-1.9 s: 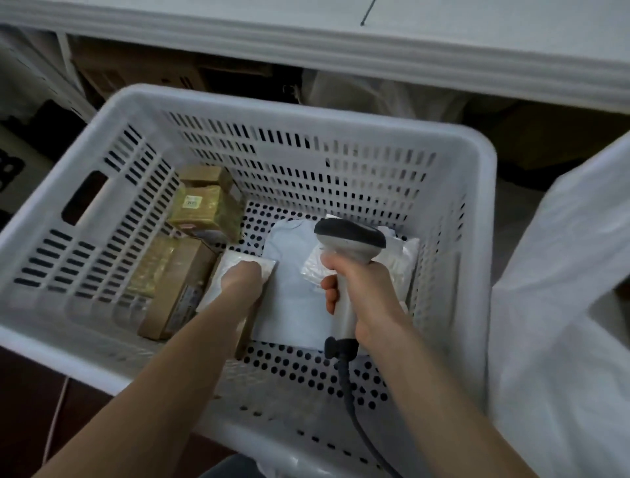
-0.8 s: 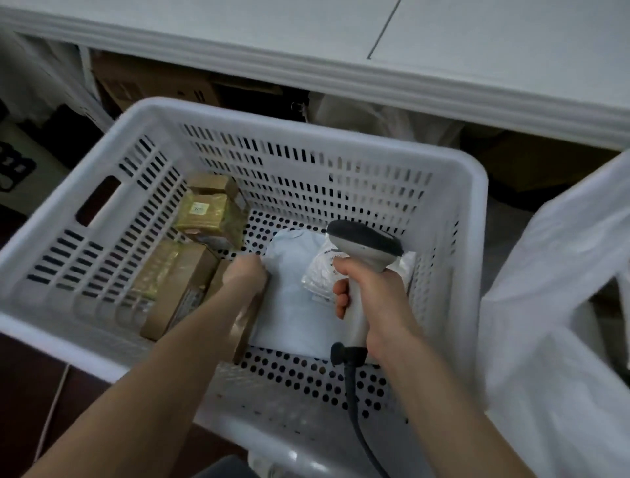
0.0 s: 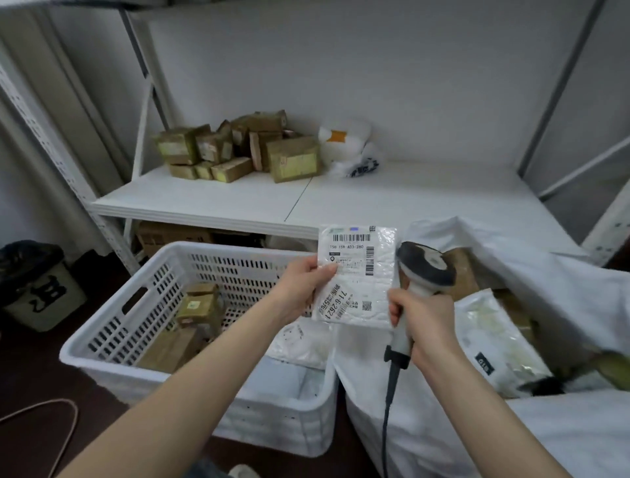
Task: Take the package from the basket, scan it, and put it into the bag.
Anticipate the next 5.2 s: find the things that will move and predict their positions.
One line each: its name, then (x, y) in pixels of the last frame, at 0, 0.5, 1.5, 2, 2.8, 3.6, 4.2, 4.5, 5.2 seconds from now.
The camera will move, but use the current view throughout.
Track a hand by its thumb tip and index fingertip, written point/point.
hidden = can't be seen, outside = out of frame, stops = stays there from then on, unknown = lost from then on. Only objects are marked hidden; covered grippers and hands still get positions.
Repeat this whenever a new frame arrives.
gray and black barcode scanner: (417, 291) (479, 348) (512, 383) (517, 376) (354, 308) (311, 303) (344, 292) (446, 302) (516, 404)
small white mailer with barcode labels: (355, 275) (398, 289) (417, 296) (424, 304) (452, 345) stops
glossy white plastic parcel: (300, 343) (300, 343) (300, 343) (300, 343) (300, 343) (299, 333) (270, 250) (358, 267) (450, 301)
left hand: (335, 270)/(341, 266) (376, 302)/(378, 303) (403, 308)/(406, 311) (408, 314)/(413, 317) (288, 303)/(285, 301) (283, 334)/(276, 337) (232, 257)/(231, 256) (313, 293)/(314, 281) (400, 324)/(400, 321)
right hand: (387, 298)/(396, 302) (443, 337)/(447, 351) (473, 372)/(478, 391) (478, 367)/(486, 386) (332, 303)/(331, 308) (298, 300)/(298, 302) (319, 288)/(322, 296) (412, 291)/(420, 293) (472, 385)/(477, 411)

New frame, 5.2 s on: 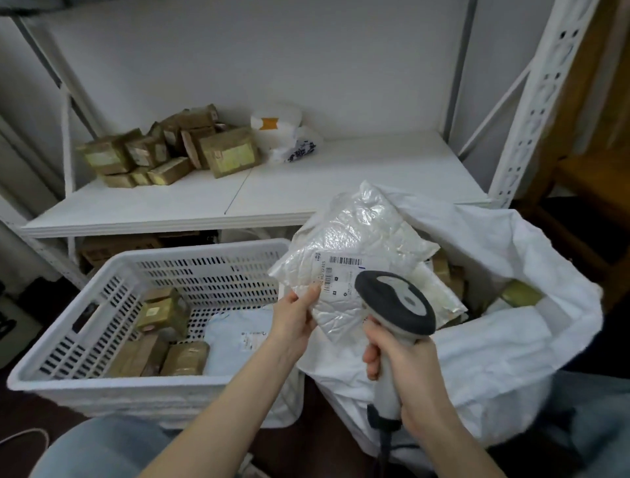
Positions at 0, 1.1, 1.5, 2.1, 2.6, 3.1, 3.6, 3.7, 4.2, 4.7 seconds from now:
gray and black barcode scanner: (394, 330) (408, 348) (431, 324) (381, 288) (243, 286) (253, 293) (245, 284) (237, 283) (283, 256) (391, 317)
glossy white plastic parcel: (352, 258) (370, 266) (401, 281) (465, 288) stops
light blue poly mailer: (239, 341) (239, 341) (239, 341) (239, 341) (239, 341) (250, 351) (222, 311) (208, 290) (255, 200) (352, 265)
left hand: (321, 288)/(323, 285) (342, 296)/(347, 291) (376, 276)/(367, 282) (324, 266)/(321, 258) (234, 341)/(221, 336) (242, 342)/(215, 339) (209, 296)/(206, 302) (186, 280)/(184, 286) (194, 195)/(195, 196) (308, 252)/(307, 252)
right hand: (362, 323)/(363, 343) (379, 343)/(387, 369) (402, 316)/(405, 331) (357, 283)/(358, 288) (228, 287)/(228, 289) (240, 296)/(240, 296) (231, 287)/(231, 291) (222, 288)/(223, 293) (253, 253)/(257, 278) (359, 309)/(365, 334)

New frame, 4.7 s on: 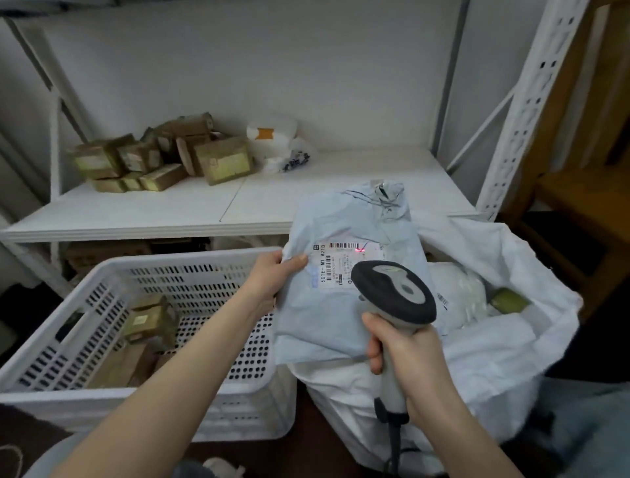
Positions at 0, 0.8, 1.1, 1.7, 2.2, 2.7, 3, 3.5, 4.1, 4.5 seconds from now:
gray and black barcode scanner: (393, 323) (413, 326) (415, 328) (435, 286) (448, 286) (402, 279) (266, 284) (202, 321) (227, 318) (238, 282)
light blue poly mailer: (349, 273) (365, 285) (364, 286) (397, 274) (412, 297) (422, 287) stops
flat cardboard box with yellowish label: (171, 374) (171, 374) (171, 374) (171, 374) (171, 374) (171, 374) (171, 374) (171, 374) (191, 360) (192, 271)
left hand: (308, 260)/(306, 260) (329, 268)/(327, 268) (331, 272)/(327, 271) (375, 239)/(364, 232) (417, 317)/(413, 278) (363, 296)/(352, 264) (237, 307)/(227, 283) (183, 368)/(169, 366) (214, 350)/(190, 327) (218, 295)/(179, 251)
right hand: (362, 315)/(369, 340) (383, 319)/(389, 339) (387, 320)/(392, 336) (409, 280)/(414, 290) (427, 279)/(429, 288) (380, 276)/(381, 281) (245, 284)/(244, 288) (186, 320)/(188, 324) (213, 317)/(213, 320) (222, 270)/(223, 275)

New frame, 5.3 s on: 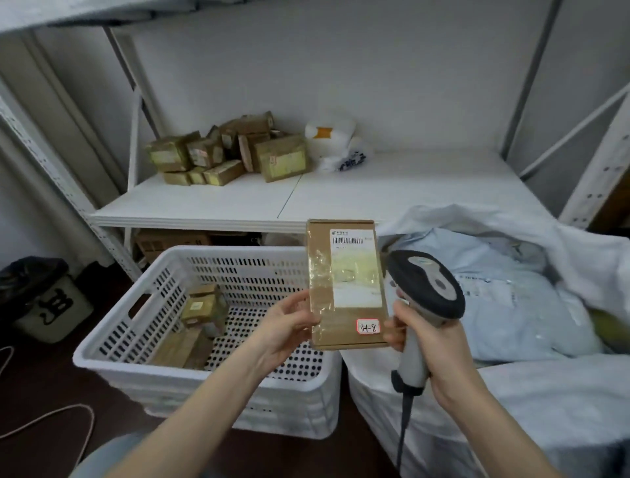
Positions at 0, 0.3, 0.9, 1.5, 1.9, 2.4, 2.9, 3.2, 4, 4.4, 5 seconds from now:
gray and black barcode scanner: (421, 310) (465, 343) (495, 358) (515, 331) (547, 298) (413, 281) (259, 293) (246, 311) (298, 278) (360, 281) (466, 337)
flat cardboard box with yellowish label: (345, 284) (396, 309) (413, 311) (442, 285) (504, 277) (515, 293) stops
flat cardboard box with white 010 label: (190, 349) (190, 349) (190, 349) (190, 349) (190, 349) (190, 349) (190, 349) (190, 349) (248, 271) (293, 259) (384, 251)
left hand: (320, 326)/(322, 298) (369, 351)/(364, 315) (385, 349)/(381, 313) (414, 305)/(411, 283) (475, 279)/(478, 270) (356, 277)/(351, 264) (214, 317)/(210, 313) (205, 340)/(200, 339) (233, 287)/(238, 264) (277, 281)/(289, 253) (356, 288)/(349, 275)
right hand: (388, 304)/(390, 310) (431, 331)/(443, 361) (456, 348)/(468, 378) (478, 315)/(475, 333) (515, 286)/(519, 298) (388, 277)/(390, 281) (243, 292)/(243, 296) (232, 310)/(234, 314) (281, 266)/(284, 270) (335, 275)/(337, 273) (431, 327)/(434, 339)

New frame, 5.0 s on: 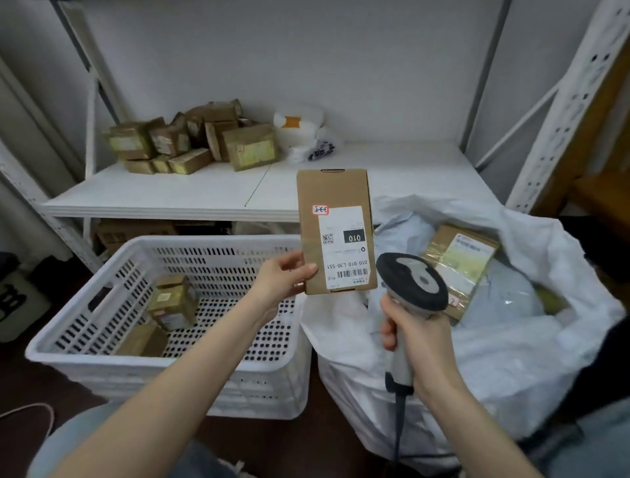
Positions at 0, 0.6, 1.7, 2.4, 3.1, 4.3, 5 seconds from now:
gray and black barcode scanner: (408, 307) (434, 358) (459, 294) (423, 281) (465, 267) (242, 274) (234, 288)
flat cardboard box with white 010 label: (336, 231) (374, 232) (409, 261) (424, 252) stops
large white woven sack: (463, 330) (463, 330) (463, 330) (463, 330) (484, 323) (442, 318) (442, 318)
left hand: (314, 269)/(310, 257) (348, 269)/(339, 252) (380, 264)/(381, 250) (367, 291)/(363, 266) (387, 245)/(395, 250) (216, 303)/(203, 285) (189, 296)/(161, 288)
right hand: (379, 300)/(381, 310) (404, 355)/(408, 371) (432, 288)/(434, 296) (399, 276)/(400, 279) (431, 265)/(437, 268) (221, 273)/(223, 276) (220, 289)/(222, 291)

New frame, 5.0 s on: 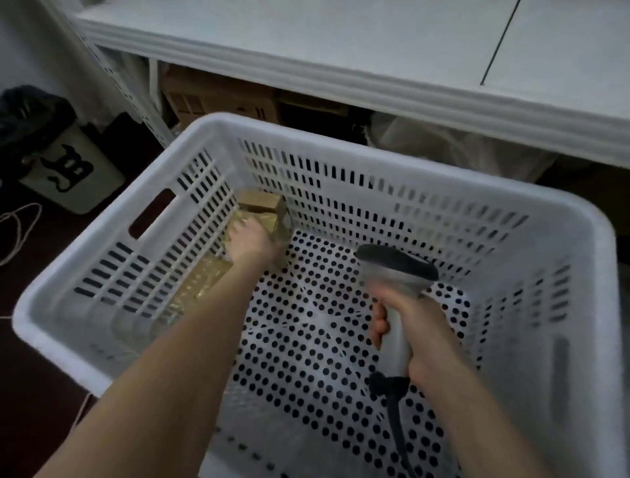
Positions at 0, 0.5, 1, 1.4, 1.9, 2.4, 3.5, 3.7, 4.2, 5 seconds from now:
gray and black barcode scanner: (396, 303) (406, 311) hidden hidden hidden hidden hidden hidden hidden hidden
chunky yellow-taped box: (258, 237) (295, 245) hidden hidden hidden hidden hidden hidden hidden hidden
left hand: (285, 241)/(244, 214) (305, 246)/(263, 214) unknown

